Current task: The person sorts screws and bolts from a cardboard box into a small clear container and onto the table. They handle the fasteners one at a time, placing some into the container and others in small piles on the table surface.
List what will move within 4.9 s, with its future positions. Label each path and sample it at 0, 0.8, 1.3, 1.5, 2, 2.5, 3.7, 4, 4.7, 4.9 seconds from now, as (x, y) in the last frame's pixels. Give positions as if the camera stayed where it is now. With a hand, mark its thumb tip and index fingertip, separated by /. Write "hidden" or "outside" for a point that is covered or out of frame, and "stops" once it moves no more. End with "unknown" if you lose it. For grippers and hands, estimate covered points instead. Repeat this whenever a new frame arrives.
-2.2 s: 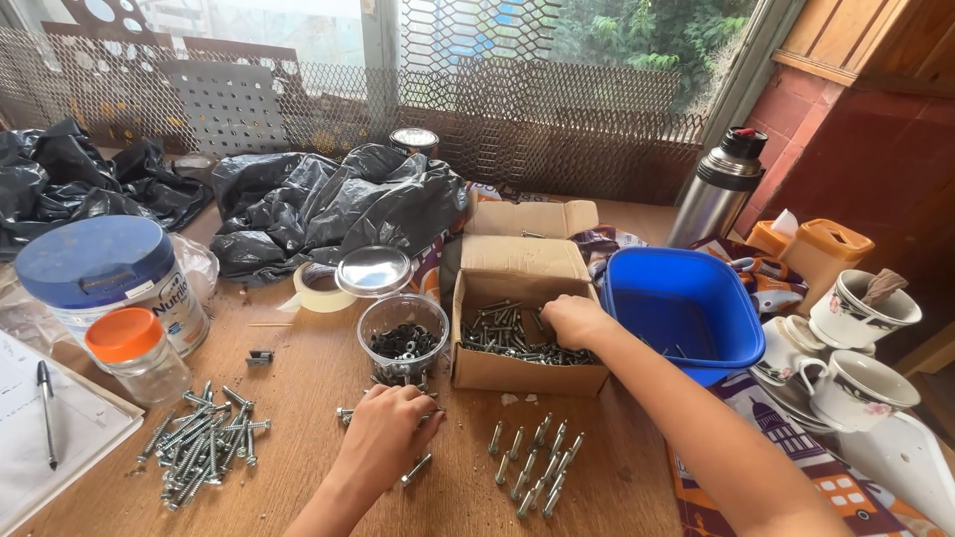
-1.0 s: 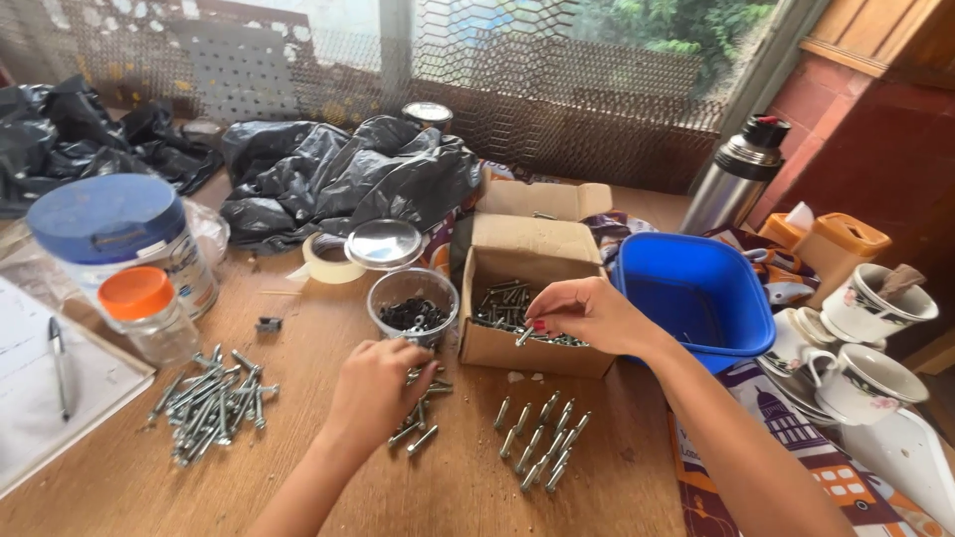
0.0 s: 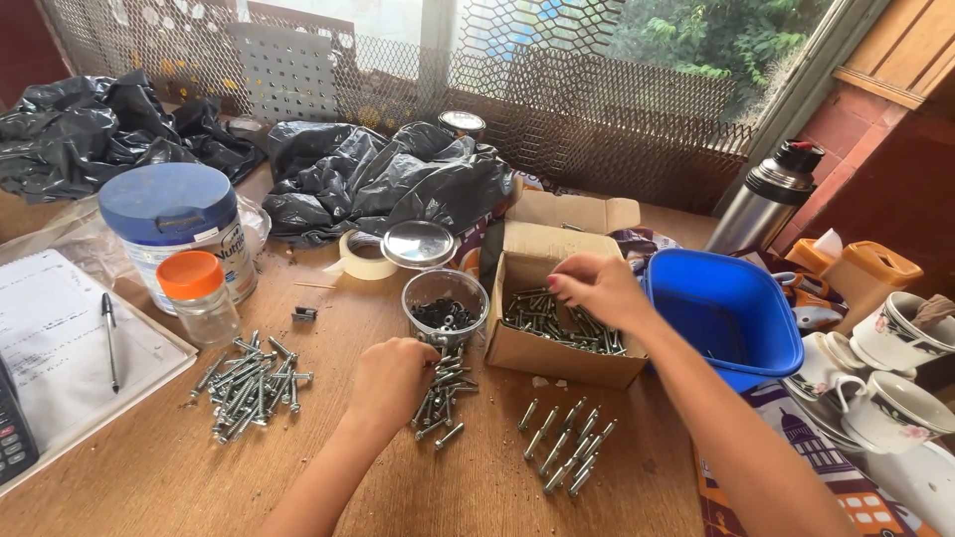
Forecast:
silver bolt: hidden hidden hidden (542, 289) (616, 431) (620, 453) (605, 458) stops
silver bolt: hidden hidden hidden hidden hidden hidden hidden hidden (529, 336) (499, 358)
left hand: (429, 374)/(434, 368) (434, 370)/(426, 369) (441, 360)/(433, 362) (443, 360)/(435, 365) (449, 360)/(445, 360) (456, 366)/(450, 362) (462, 377)/(461, 377) (461, 378)/(461, 374) (493, 370)/(497, 361) (501, 378)/(497, 354)
right hand: (553, 282)/(551, 275) (552, 299)/(552, 292) (551, 298)/(550, 294) (559, 284)/(556, 284) (634, 421)/(630, 427) (635, 434)/(639, 447) (588, 312)/(589, 315) (592, 316)/(590, 314) (531, 331)/(526, 330) (503, 355)/(497, 348)

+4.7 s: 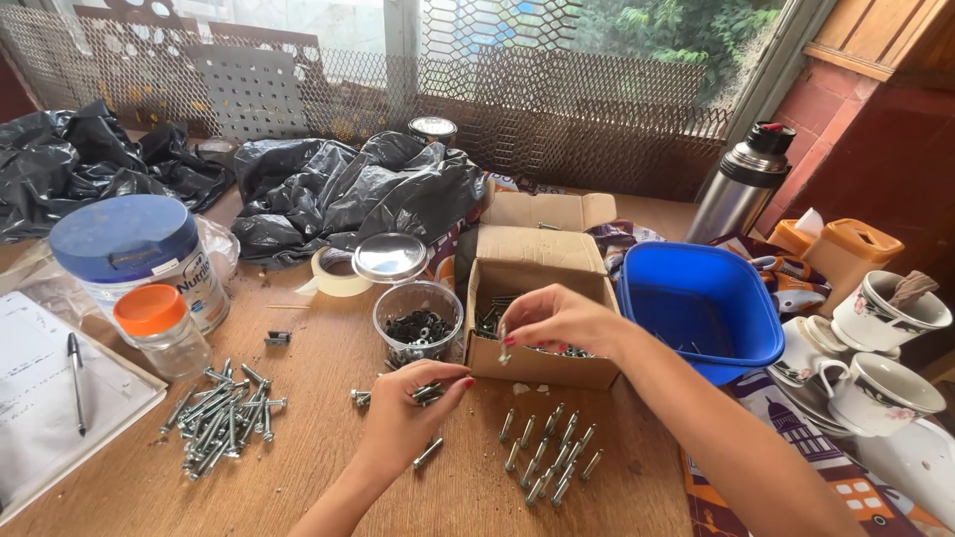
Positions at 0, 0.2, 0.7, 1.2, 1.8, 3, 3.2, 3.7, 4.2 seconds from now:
silver bolt: (504, 346) (474, 371) (422, 357) hidden hidden hidden hidden hidden hidden
silver bolt: hidden hidden hidden hidden hidden (551, 293) (563, 302) (588, 438) (588, 479)
left hand: (469, 385)/(472, 375) (477, 393)/(472, 368) (427, 374)/(423, 362) (407, 388)/(398, 395) (417, 378)/(405, 381) (426, 381)/(417, 381) (430, 380)/(423, 370) (434, 380)/(430, 364) (434, 383)/(430, 376)
right hand: (506, 341)/(502, 339) (477, 369)/(472, 361) (482, 338)/(478, 334) (548, 282)/(547, 284) (584, 305)/(576, 306) (553, 302)/(550, 297) (562, 313)/(548, 268) (609, 419)/(594, 424) (607, 460)/(595, 472)

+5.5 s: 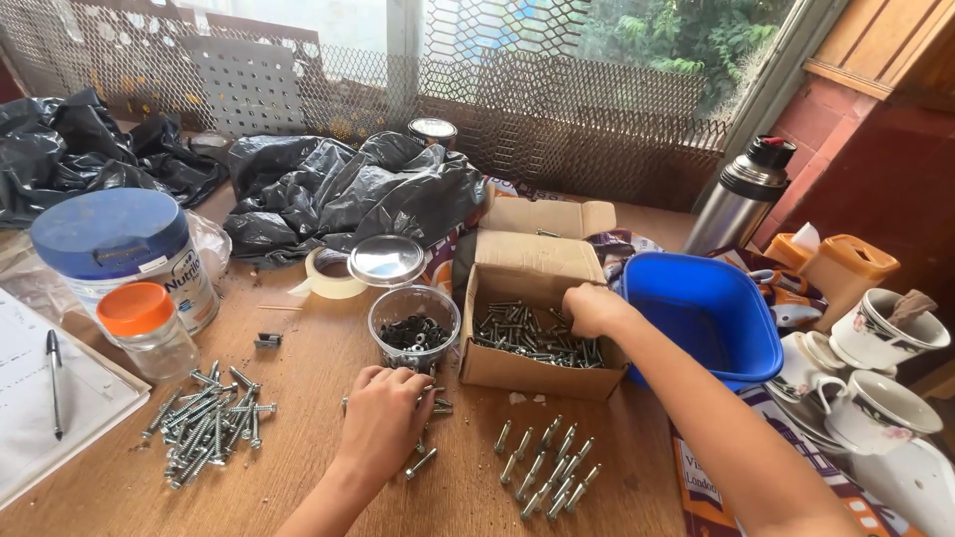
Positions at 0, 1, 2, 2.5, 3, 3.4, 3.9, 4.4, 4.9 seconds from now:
silver bolt: hidden hidden (477, 396) (417, 382) hidden hidden hidden hidden hidden
left hand: (432, 390)/(430, 387) (437, 392)/(433, 387) (469, 389)/(476, 374) (414, 390)/(413, 376) (218, 413)/(220, 412) (223, 419)/(216, 421) (460, 378)/(447, 381) (497, 324)/(502, 314) (549, 372)/(565, 338)
right hand: (587, 326)/(575, 327) (597, 324)/(583, 334) (514, 421)/(505, 412) (542, 417)/(526, 403) (554, 416)/(536, 394) (567, 406)/(554, 390) (669, 357)/(660, 342) (653, 339)/(643, 328) (658, 330)/(648, 325)

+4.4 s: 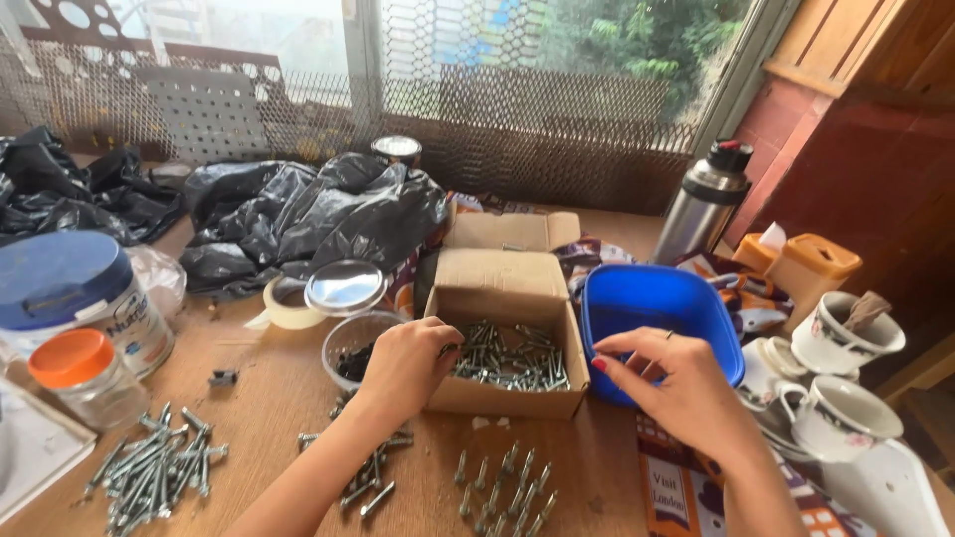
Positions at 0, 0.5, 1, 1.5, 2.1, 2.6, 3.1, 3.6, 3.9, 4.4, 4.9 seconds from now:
silver bolt: hidden hidden hidden (537, 335) (552, 353) (538, 415) (544, 449) (541, 463) stops
left hand: (454, 352)/(460, 341) (516, 395)/(531, 357) (556, 378)/(556, 376) (535, 319)/(535, 313) (568, 372)/(556, 341) (539, 422)/(543, 374) (470, 381)/(490, 349) (462, 380)/(477, 347) (462, 378)/(462, 340) (456, 378)/(454, 341) (457, 384)/(456, 350)
right hand: (601, 365)/(593, 353) (611, 353)/(602, 347) (615, 355)/(606, 348) (614, 355)/(603, 347) (559, 374)/(549, 361) (543, 422)/(535, 412) (556, 432)/(546, 434) (566, 428)/(551, 428) (532, 359)/(530, 359) (516, 384)/(510, 344) (536, 378)/(524, 369)

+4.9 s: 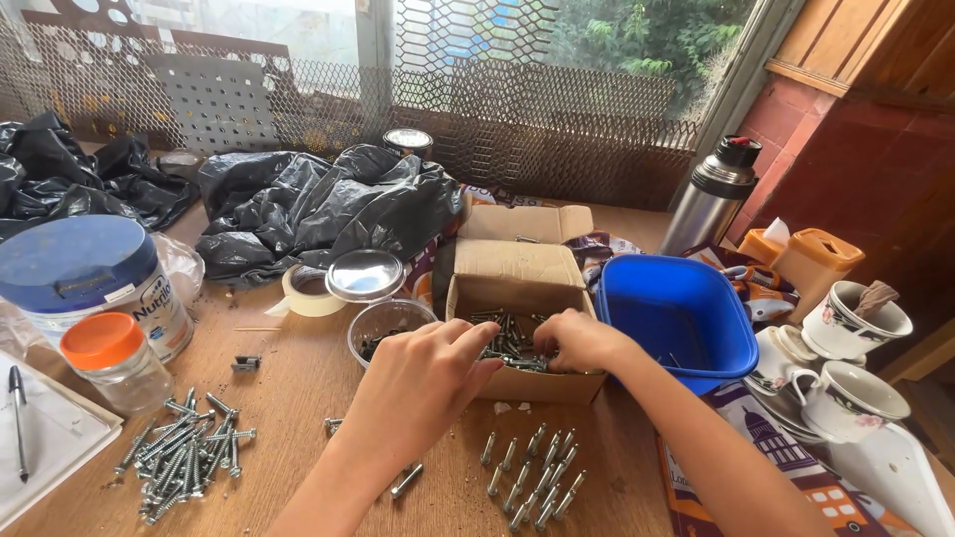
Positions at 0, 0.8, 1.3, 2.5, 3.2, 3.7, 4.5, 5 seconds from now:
silver bolt: hidden hidden hidden hidden (501, 332) (459, 364) hidden hidden
left hand: (492, 364)/(491, 331) (495, 371)/(501, 361) (384, 403)/(389, 393) (416, 366)/(415, 344) (420, 365)/(423, 359) (456, 371)/(463, 360) (189, 457)/(173, 458) (374, 422)/(396, 382)
right hand: (554, 365)/(541, 357) (521, 365)/(517, 343) (573, 348)/(560, 328) (551, 314)/(548, 311) (511, 320)/(500, 314) (476, 356)/(463, 339) (507, 312)/(506, 315) (564, 390)/(561, 363)

